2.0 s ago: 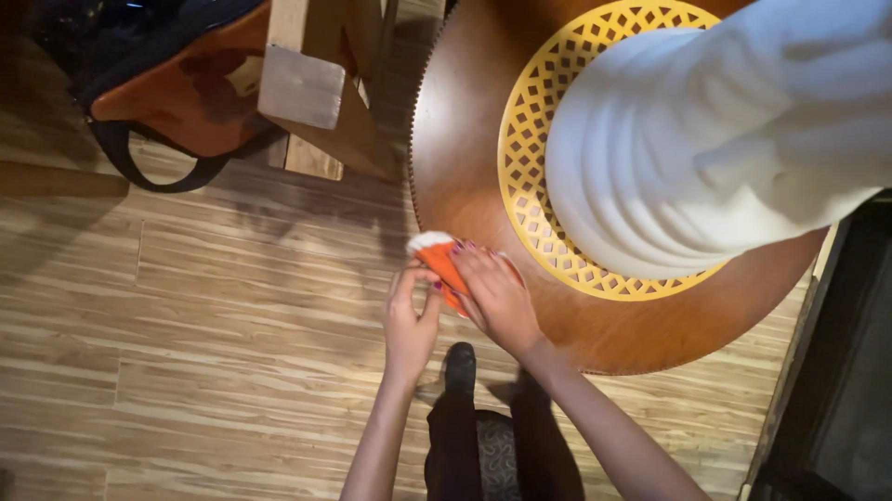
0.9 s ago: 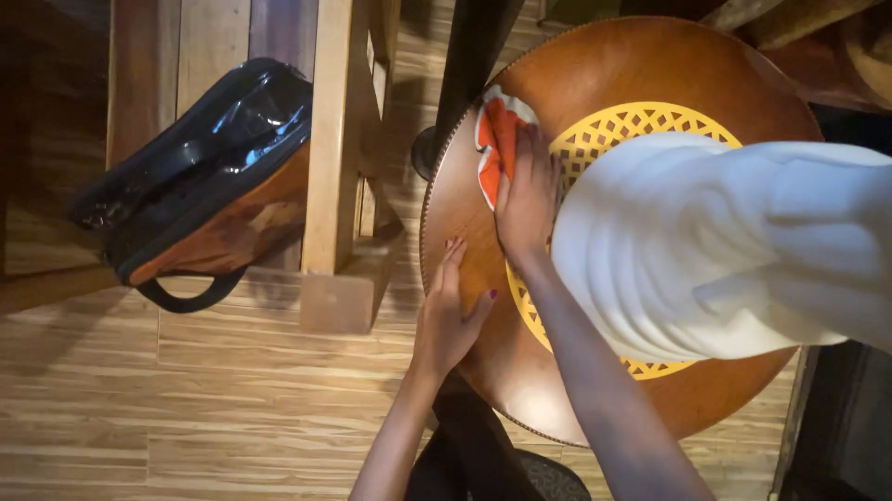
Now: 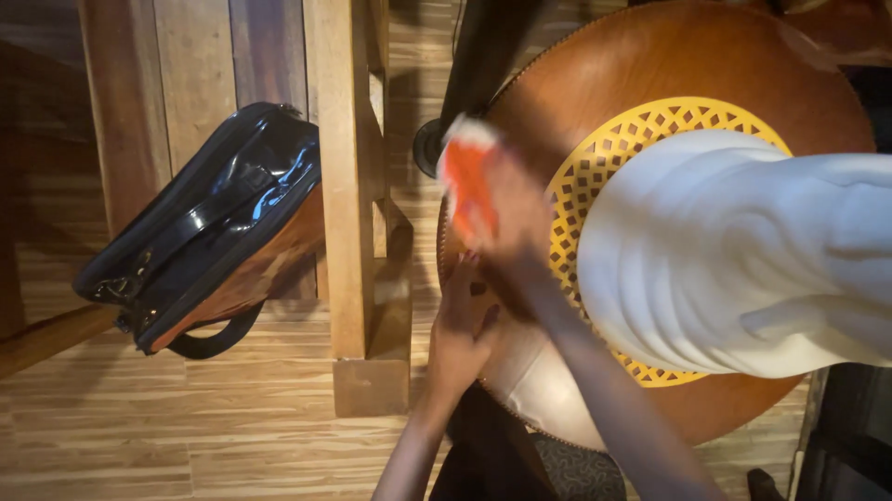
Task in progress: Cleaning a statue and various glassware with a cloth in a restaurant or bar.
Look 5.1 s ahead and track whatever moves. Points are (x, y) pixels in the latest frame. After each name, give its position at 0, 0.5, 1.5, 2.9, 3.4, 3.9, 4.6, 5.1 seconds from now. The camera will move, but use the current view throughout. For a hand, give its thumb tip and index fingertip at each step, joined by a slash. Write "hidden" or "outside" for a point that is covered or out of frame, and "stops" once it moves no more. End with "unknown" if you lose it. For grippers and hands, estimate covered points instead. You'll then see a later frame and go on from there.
orange cleaning cloth: (470, 178) (534, 151) (595, 445) outside outside hidden hidden outside
left hand: (497, 312)/(470, 259) (480, 310)/(478, 268) (558, 498)/(551, 448) outside/(521, 478) unknown
right hand: (473, 211)/(493, 165) (537, 179)/(564, 141) (614, 454)/(608, 406) outside outside outside unknown

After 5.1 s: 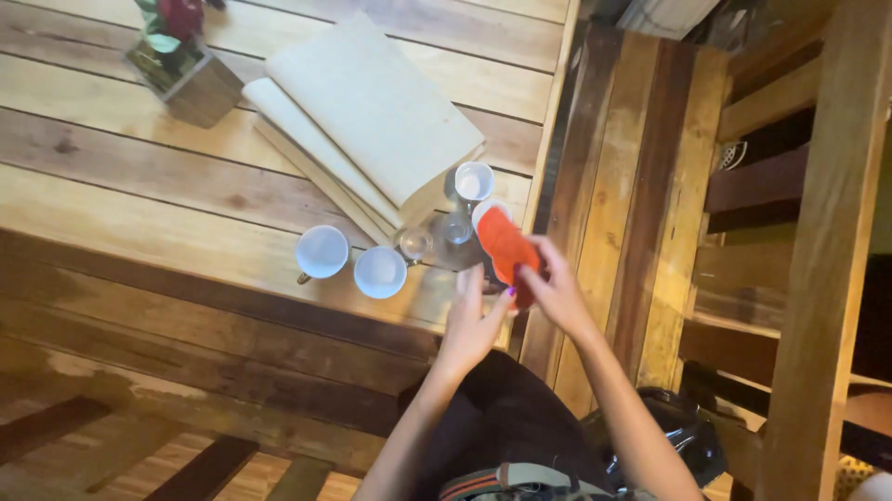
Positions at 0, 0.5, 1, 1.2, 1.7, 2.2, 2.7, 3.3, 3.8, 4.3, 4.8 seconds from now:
orange cleaning cloth: (507, 250) (476, 212) (515, 252) (520, 272) (539, 297) (564, 337) (565, 346) (599, 321) (611, 361) (594, 327) (598, 348)
small white teacup with metallic handle: (488, 214) (479, 230) (488, 229) (503, 271) (524, 296) (523, 301) (571, 346) (572, 348) (573, 369) (567, 348) (558, 339)
left hand: (513, 297)/(497, 272) (493, 264)/(482, 242) (491, 272)/(480, 218) (522, 306)/(519, 257) (536, 322)/(524, 270) (535, 309)/(524, 267) (565, 345)/(566, 292) (574, 337)/(550, 295) (575, 374)/(557, 309) (544, 311)/(556, 289) (559, 323)/(557, 294)
right hand: (516, 274)/(518, 247) (482, 224)/(493, 207) (515, 250)/(517, 243) (528, 277)/(524, 257) (550, 329)/(530, 287) (560, 327)/(532, 308) (578, 365)/(547, 328) (601, 321)/(606, 290) (602, 371)/(602, 344) (586, 346)/(607, 315) (594, 364)/(609, 325)

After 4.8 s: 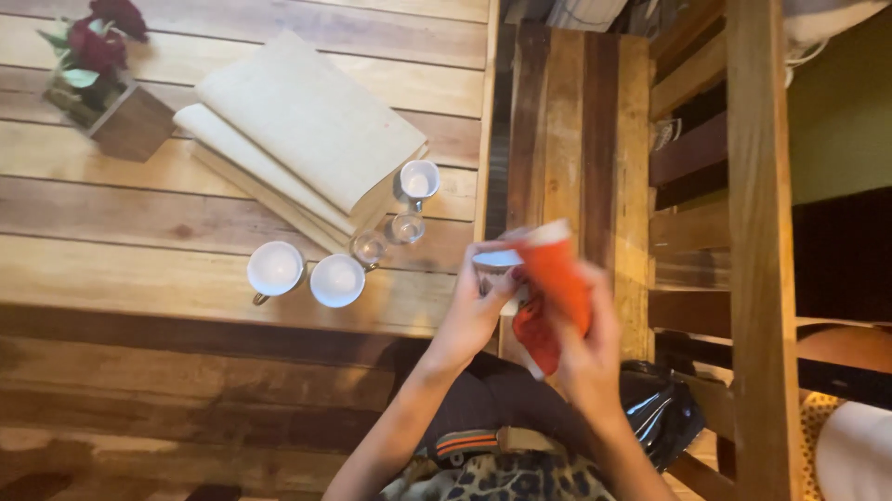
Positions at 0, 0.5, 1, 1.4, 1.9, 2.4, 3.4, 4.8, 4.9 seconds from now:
orange cleaning cloth: (552, 289) (541, 284) (512, 263) (519, 192) (475, 164) (498, 165) (522, 237) (517, 205) (520, 205)
small white teacup with metallic handle: (498, 271) (495, 289) (501, 281) (506, 225) (470, 211) (482, 181) stops
small white teacup with metallic handle: (418, 180) (418, 180) (418, 180) (418, 180) (444, 196) (452, 200) (465, 219) (494, 221) (497, 221)
left hand: (514, 272)/(513, 248) (516, 311)/(486, 255) (497, 291)/(481, 237) (467, 231)/(446, 199) (459, 231)/(431, 196) (465, 227)/(431, 191) (479, 228)/(458, 189) (500, 235)/(467, 213) (482, 243)/(464, 225)
right hand: (551, 306)/(560, 265) (543, 286)/(540, 257) (495, 272)/(499, 241) (507, 200)/(517, 185) (476, 180)/(483, 164) (495, 172)/(502, 142) (485, 226)/(473, 227) (504, 201)/(510, 176) (507, 201)/(512, 178)

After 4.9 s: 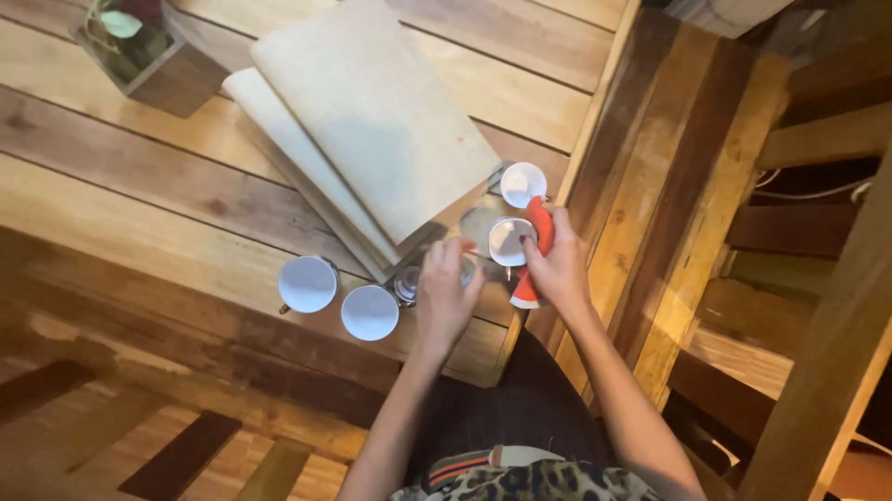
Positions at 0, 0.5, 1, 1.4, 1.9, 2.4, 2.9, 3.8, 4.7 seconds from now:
orange cleaning cloth: (538, 244) (533, 246) (548, 257) (450, 280) (465, 270) (480, 287) (488, 305) (535, 447) outside
small white teacup with metallic handle: (510, 242) (506, 248) (478, 235) stops
clear shot glass with colorful print: (464, 271) (477, 272) (478, 281) (438, 283) (421, 283) (453, 287) (481, 284) (535, 420) outside
left hand: (484, 272)/(470, 247) (469, 292)/(473, 255) (497, 295)/(477, 260) (477, 280)/(470, 235) (395, 264)/(426, 253) (490, 310)/(479, 269) (471, 282)/(478, 258) (538, 426)/(541, 407) outside
right hand: (525, 235)/(539, 212) (524, 242)/(538, 217) (533, 251)/(553, 223) (441, 301)/(452, 255) (461, 268)/(461, 234) (502, 309)/(473, 268) (498, 341)/(468, 292) (533, 472)/(521, 435) outside

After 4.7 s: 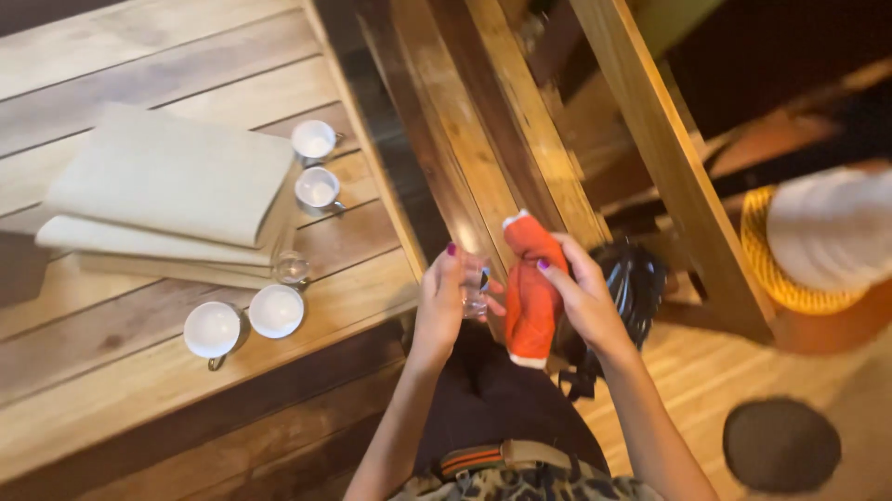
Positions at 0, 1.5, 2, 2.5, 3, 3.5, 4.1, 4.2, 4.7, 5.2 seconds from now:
orange cleaning cloth: (532, 288) outside outside outside outside outside outside outside outside outside
clear shot glass with colorful print: (472, 285) (776, 497) outside outside outside outside outside outside outside outside
left hand: (453, 252)/(479, 266) (758, 455)/(724, 424) outside/(808, 483) outside outside outside outside outside outside outside
right hand: (540, 265)/(530, 246) outside/(848, 475) outside outside outside outside outside outside outside outside

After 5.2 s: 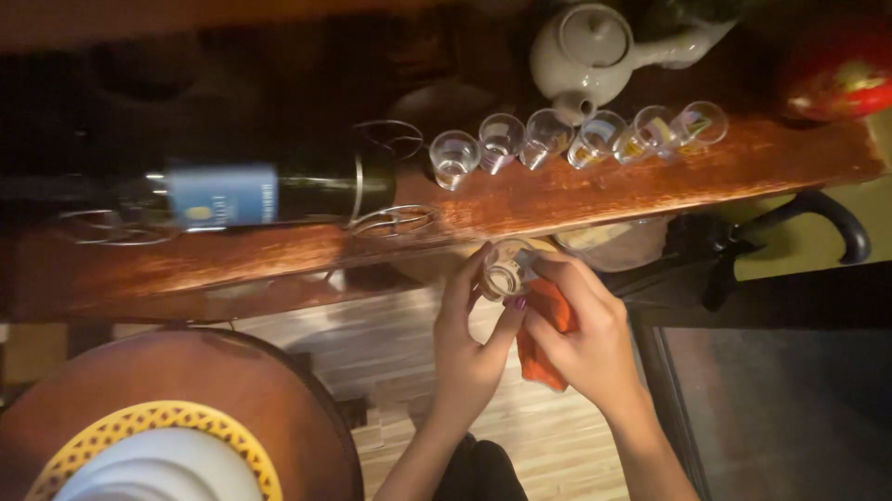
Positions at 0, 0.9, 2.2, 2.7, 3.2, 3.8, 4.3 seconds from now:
orange cleaning cloth: (545, 327) (542, 288) outside outside outside outside outside
clear shot glass with colorful print: (506, 271) (521, 208) (507, 137) (507, 137) (507, 137) hidden hidden
left hand: (516, 302)/(485, 248) (510, 276)/(486, 228) (611, 500)/(583, 423) outside outside outside outside
right hand: (527, 306)/(536, 266) (525, 244)/(544, 209) outside/(629, 463) outside outside outside outside

